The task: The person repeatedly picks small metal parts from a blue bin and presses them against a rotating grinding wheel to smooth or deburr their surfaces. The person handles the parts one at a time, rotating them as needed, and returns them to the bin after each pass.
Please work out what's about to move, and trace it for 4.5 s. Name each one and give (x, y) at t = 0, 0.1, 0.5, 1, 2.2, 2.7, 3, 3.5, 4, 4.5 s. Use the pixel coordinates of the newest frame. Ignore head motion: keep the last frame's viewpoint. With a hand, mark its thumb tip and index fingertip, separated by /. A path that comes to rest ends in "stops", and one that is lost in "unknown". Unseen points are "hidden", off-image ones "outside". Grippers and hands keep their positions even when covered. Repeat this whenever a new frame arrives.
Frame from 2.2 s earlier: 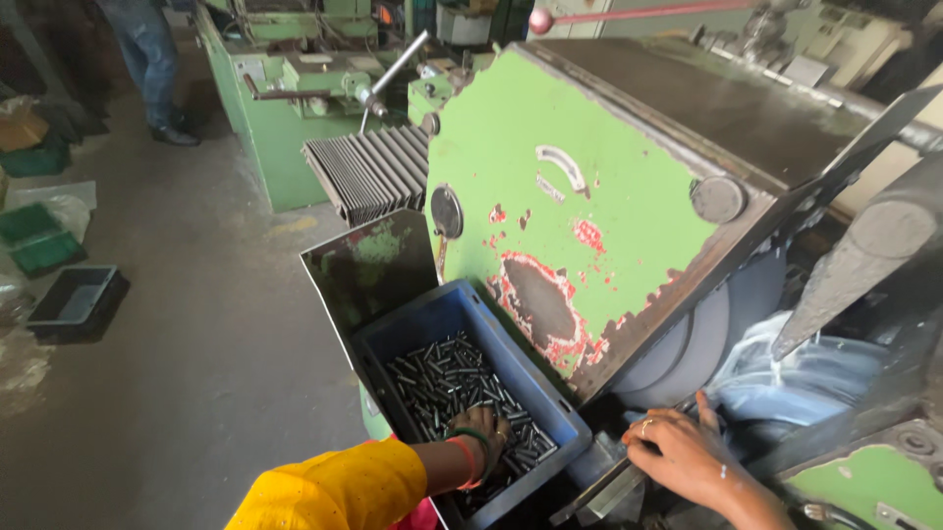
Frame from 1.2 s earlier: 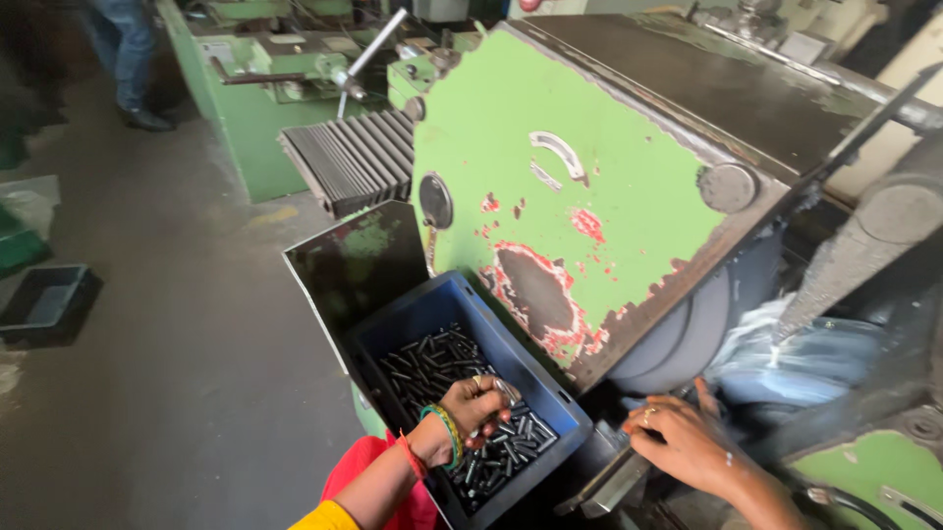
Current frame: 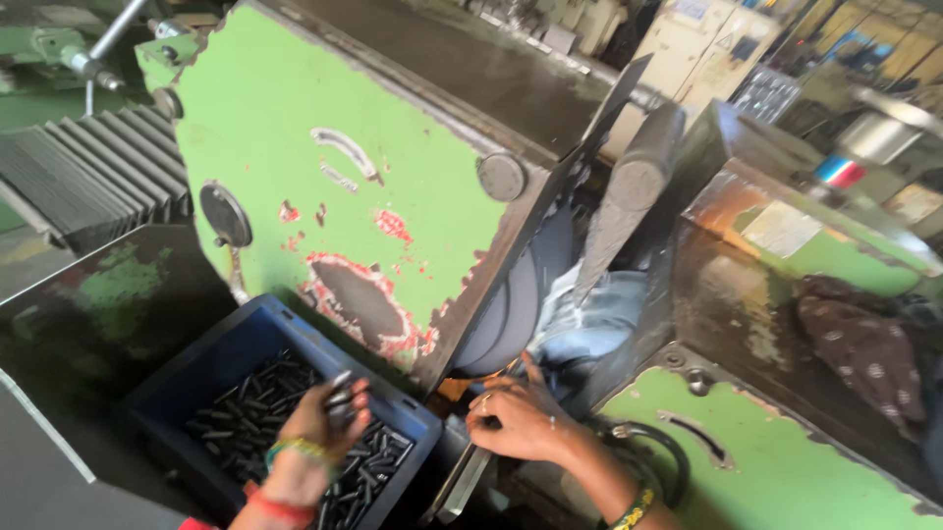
handful of small steel pins: (340, 402) (314, 431) (386, 445) (426, 446) (385, 441) (379, 433) (428, 448) (414, 462) (416, 448) (427, 452)
left hand: (333, 386)/(352, 382) (311, 407)/(325, 403) (402, 449)/(409, 432) (453, 444)/(462, 439) (392, 414)/(401, 391) (403, 433)/(406, 420) (454, 445)/(456, 447) (421, 443)/(440, 421) (445, 441)/(442, 437) (459, 446)/(454, 439)
right hand: (475, 435)/(479, 433) (474, 433)/(478, 431) (479, 425)/(479, 425) (470, 441)/(469, 421) (478, 422)/(473, 418) (478, 417)/(478, 417) (476, 426)/(476, 420) (476, 427)/(477, 423) (478, 421)/(480, 423) (481, 415)/(479, 415)

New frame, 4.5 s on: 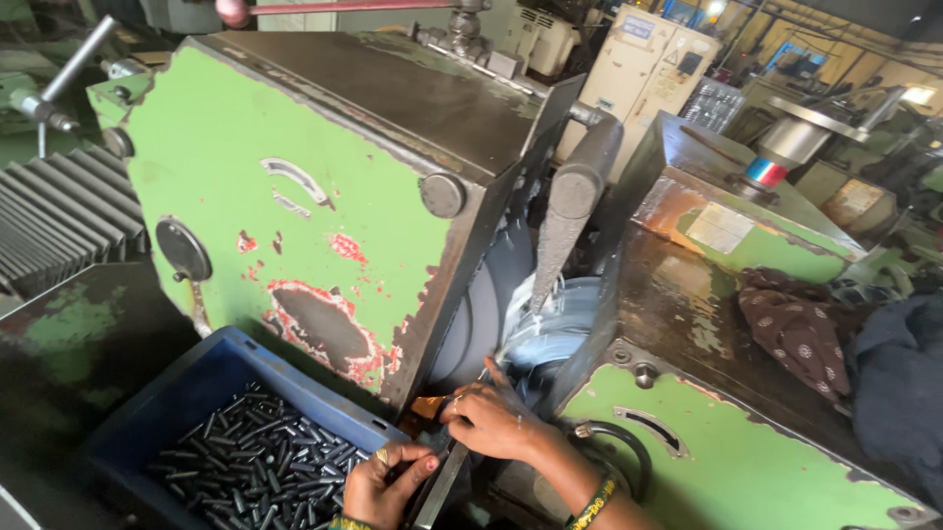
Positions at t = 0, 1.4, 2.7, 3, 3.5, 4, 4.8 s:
left hand: (433, 461)/(428, 454) (419, 472)/(418, 466) (406, 475)/(413, 427) (423, 473)/(426, 442) (421, 465)/(436, 435) (422, 476)/(423, 454) (394, 408)/(398, 401)
right hand: (452, 427)/(451, 428) (459, 429)/(457, 432) (460, 429)/(461, 436) (460, 429)/(459, 433) (445, 455)/(448, 433) (449, 437)/(450, 433) (445, 445)/(443, 431)

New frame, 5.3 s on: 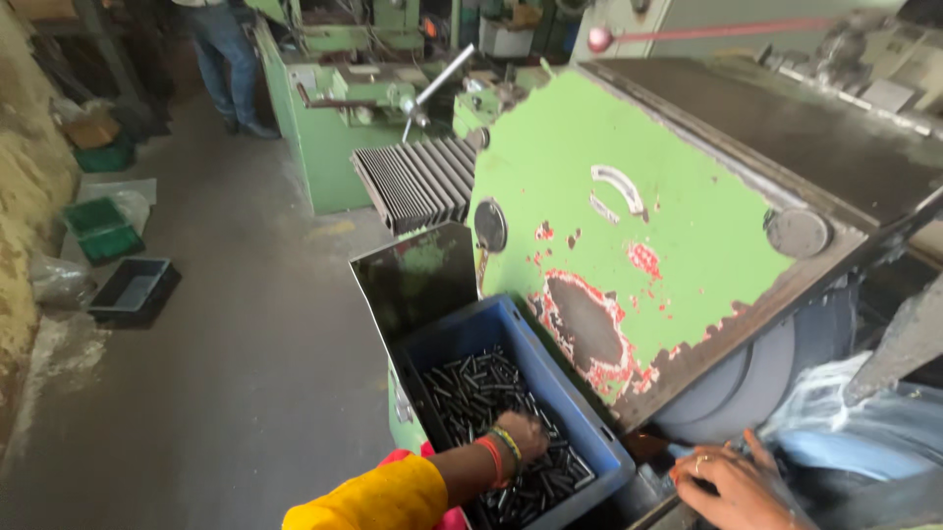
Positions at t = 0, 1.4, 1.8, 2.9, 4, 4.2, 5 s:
left hand: (532, 446)/(533, 441) (512, 493)/(517, 473) (530, 496)/(543, 484) (528, 468)/(542, 453) (652, 486)/(667, 477) (580, 450)/(581, 443) (604, 468)/(608, 454)
right hand: (681, 485)/(676, 475) (685, 501)/(676, 486) (687, 493)/(679, 480) (685, 499)/(676, 485) (677, 506)/(673, 485) (680, 503)/(674, 489) (691, 491)/(686, 481)

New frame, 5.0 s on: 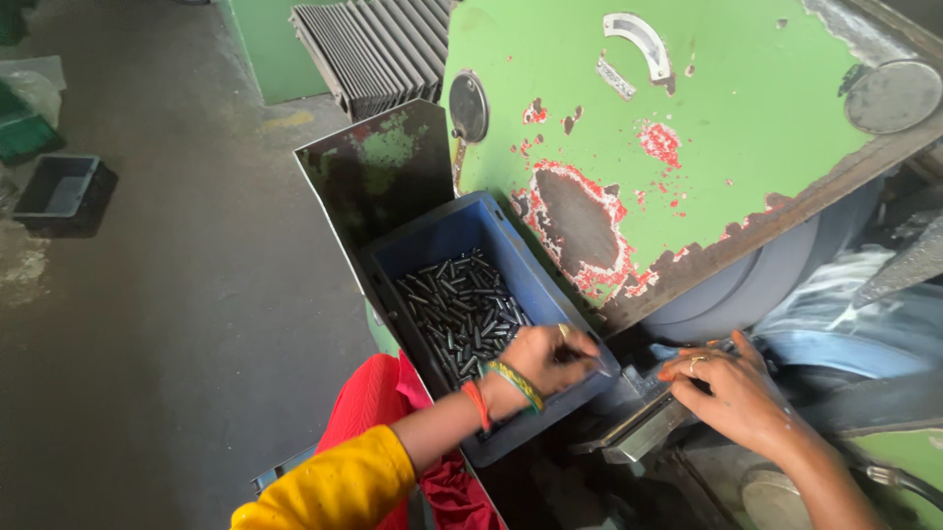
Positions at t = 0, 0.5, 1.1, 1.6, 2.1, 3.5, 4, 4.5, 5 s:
small steel pin: hidden hidden hidden hidden hidden (627, 385) (660, 403) hidden hidden
left hand: (587, 370)/(591, 356) (637, 393)/(664, 384) (481, 359)/(486, 354) (619, 390)/(617, 374) (648, 383)/(648, 362) (605, 389)/(618, 377) (649, 410)/(654, 397) (537, 372)/(547, 363) (534, 375)/(545, 348)

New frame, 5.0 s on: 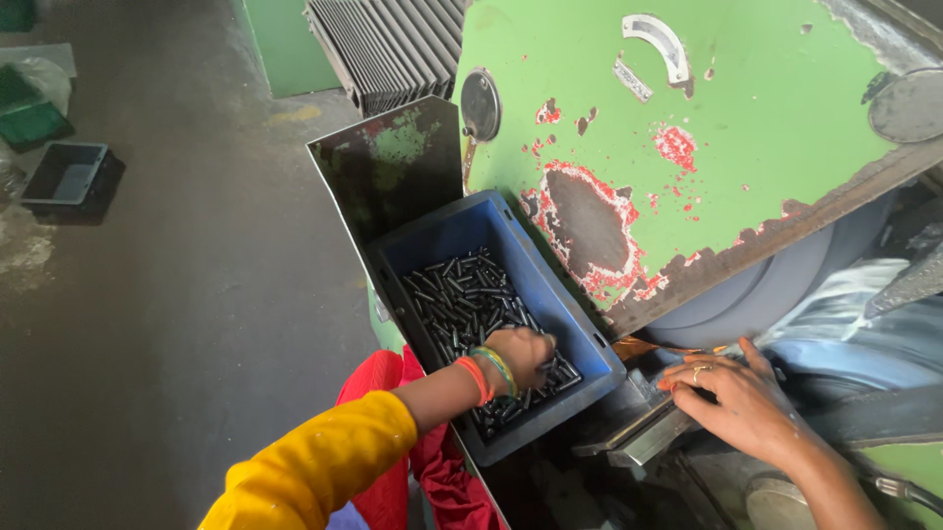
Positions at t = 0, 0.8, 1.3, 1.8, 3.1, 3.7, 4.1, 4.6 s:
left hand: (540, 375)/(552, 348) (638, 376)/(659, 374) (528, 357)/(532, 349) (605, 392)/(615, 375) (544, 372)/(554, 364) (644, 412)/(650, 398) (659, 386)/(681, 380) (524, 342)/(531, 331)

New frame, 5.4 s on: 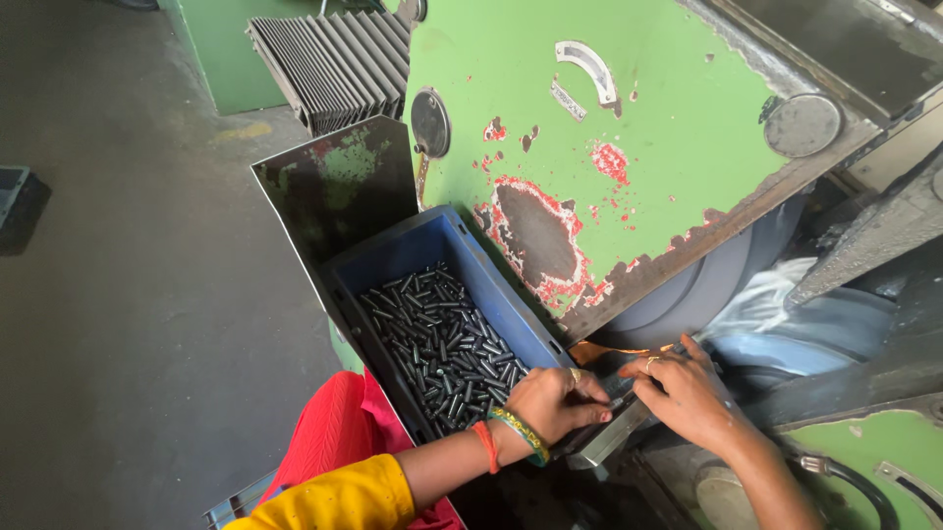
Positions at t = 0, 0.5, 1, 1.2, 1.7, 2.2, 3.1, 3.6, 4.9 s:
left hand: (604, 417)/(603, 403) (553, 356)/(562, 347) (455, 365)/(462, 357) (451, 355)/(459, 346) (601, 413)/(605, 400) (597, 395)/(615, 382) (570, 400)/(575, 372) (602, 399)/(625, 390) (604, 421)/(604, 409)
right hand: (638, 382)/(628, 372) (625, 396)/(619, 381) (628, 392)/(622, 381) (629, 390)/(623, 380) (636, 388)/(628, 379) (618, 403)/(619, 379) (632, 387)/(627, 380) (617, 402)/(619, 380) (645, 390)/(638, 384)

